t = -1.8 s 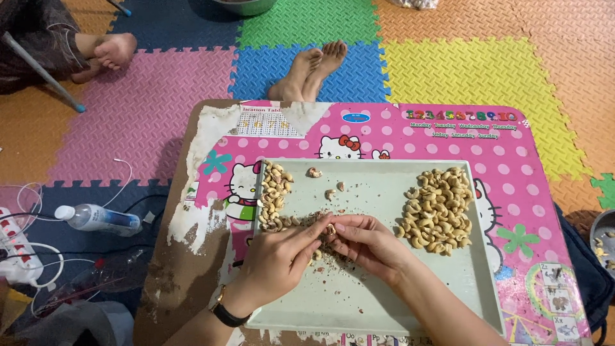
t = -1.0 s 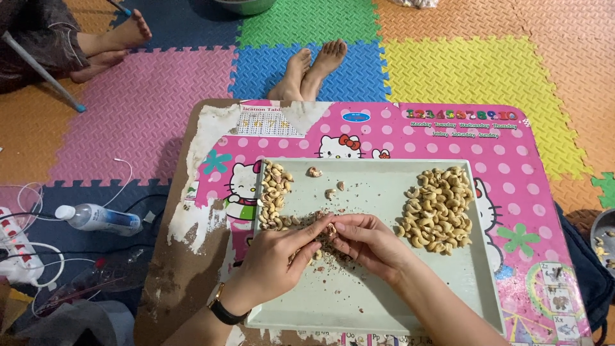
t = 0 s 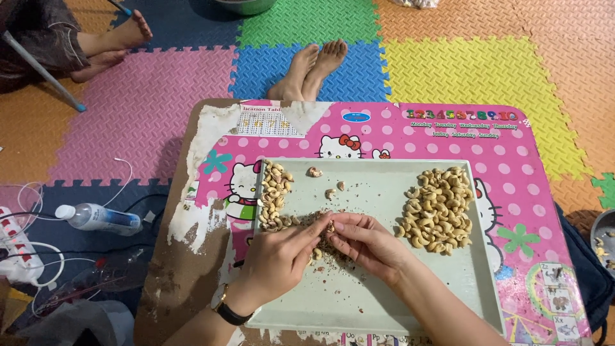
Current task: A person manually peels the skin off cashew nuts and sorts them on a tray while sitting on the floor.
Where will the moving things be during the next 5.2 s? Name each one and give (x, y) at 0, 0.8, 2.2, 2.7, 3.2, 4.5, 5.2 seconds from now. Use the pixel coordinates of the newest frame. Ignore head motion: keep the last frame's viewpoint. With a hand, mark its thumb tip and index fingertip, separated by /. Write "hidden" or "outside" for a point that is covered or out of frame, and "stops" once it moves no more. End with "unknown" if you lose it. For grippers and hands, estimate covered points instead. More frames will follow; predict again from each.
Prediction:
left hand: (309, 240)/(329, 211) (308, 237)/(329, 215) (306, 233)/(328, 207) (315, 241)/(331, 208) (315, 242)/(333, 208) (311, 239)/(331, 206) (301, 229)/(325, 204)

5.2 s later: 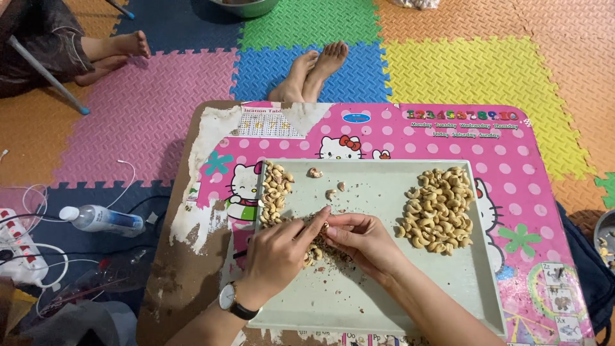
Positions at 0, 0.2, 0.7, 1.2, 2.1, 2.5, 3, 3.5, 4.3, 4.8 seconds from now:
left hand: (301, 230)/(325, 205) (313, 235)/(329, 207) (310, 233)/(327, 205) (302, 233)/(329, 209) (310, 237)/(324, 208) (304, 237)/(326, 208) (306, 234)/(323, 205) (309, 238)/(330, 205) (304, 232)/(326, 208) (311, 239)/(330, 209)

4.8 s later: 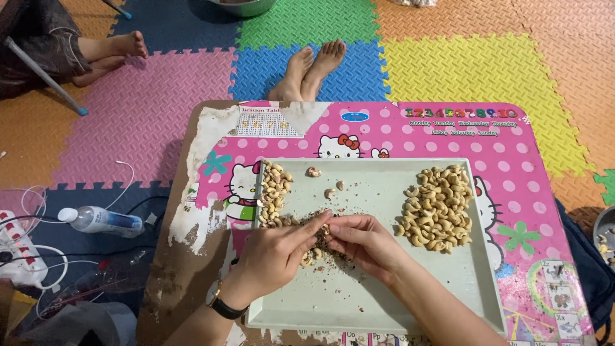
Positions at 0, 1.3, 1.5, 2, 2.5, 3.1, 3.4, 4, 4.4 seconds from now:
left hand: (310, 239)/(328, 208) (304, 235)/(327, 211) (296, 233)/(330, 213) (300, 232)/(331, 213) (310, 235)/(325, 208) (311, 241)/(330, 211) (298, 237)/(329, 208) (312, 238)/(328, 210) (305, 240)/(327, 211)

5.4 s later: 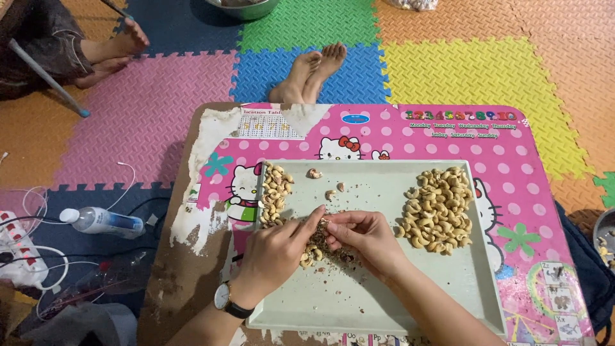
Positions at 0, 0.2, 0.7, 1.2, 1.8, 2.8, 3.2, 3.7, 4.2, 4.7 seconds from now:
left hand: (299, 230)/(320, 203) (298, 228)/(322, 202) (309, 236)/(326, 210) (310, 236)/(326, 207) (300, 231)/(322, 203) (305, 230)/(325, 204) (306, 228)/(311, 218) (313, 232)/(309, 239) (308, 235)/(324, 204) (308, 234)/(325, 208)

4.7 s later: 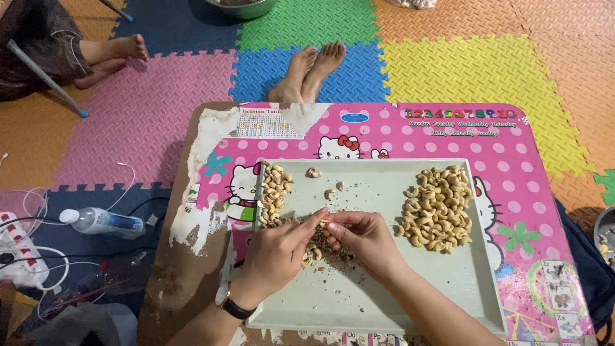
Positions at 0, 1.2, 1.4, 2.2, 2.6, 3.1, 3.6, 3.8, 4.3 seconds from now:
small dark-handled peeling knife: hidden (300, 232) (292, 225) (288, 226) (280, 229) (282, 227) hidden hidden hidden
cashew nut with patchy skin: (324, 223) (327, 221) (347, 224) hidden hidden hidden hidden hidden hidden
cashew nut with reddish skin: (312, 173) (312, 173) (312, 173) (312, 173) (308, 190) (303, 211) (311, 216) stops
left hand: (308, 233)/(325, 207) (311, 235)/(308, 229) (303, 227)/(301, 220) (296, 230)/(297, 221) (291, 231)/(290, 224) (293, 230)/(293, 222) (302, 237)/(317, 208) (300, 241)/(320, 212) (310, 240)/(322, 211)
right hand: (331, 230)/(323, 222) (334, 228)/(326, 217) (355, 230)/(346, 220) (345, 263)/(335, 254) (313, 189)/(304, 176) (332, 226)/(319, 209) (335, 228)/(326, 211) (338, 228)/(332, 211) (342, 229)/(337, 212)

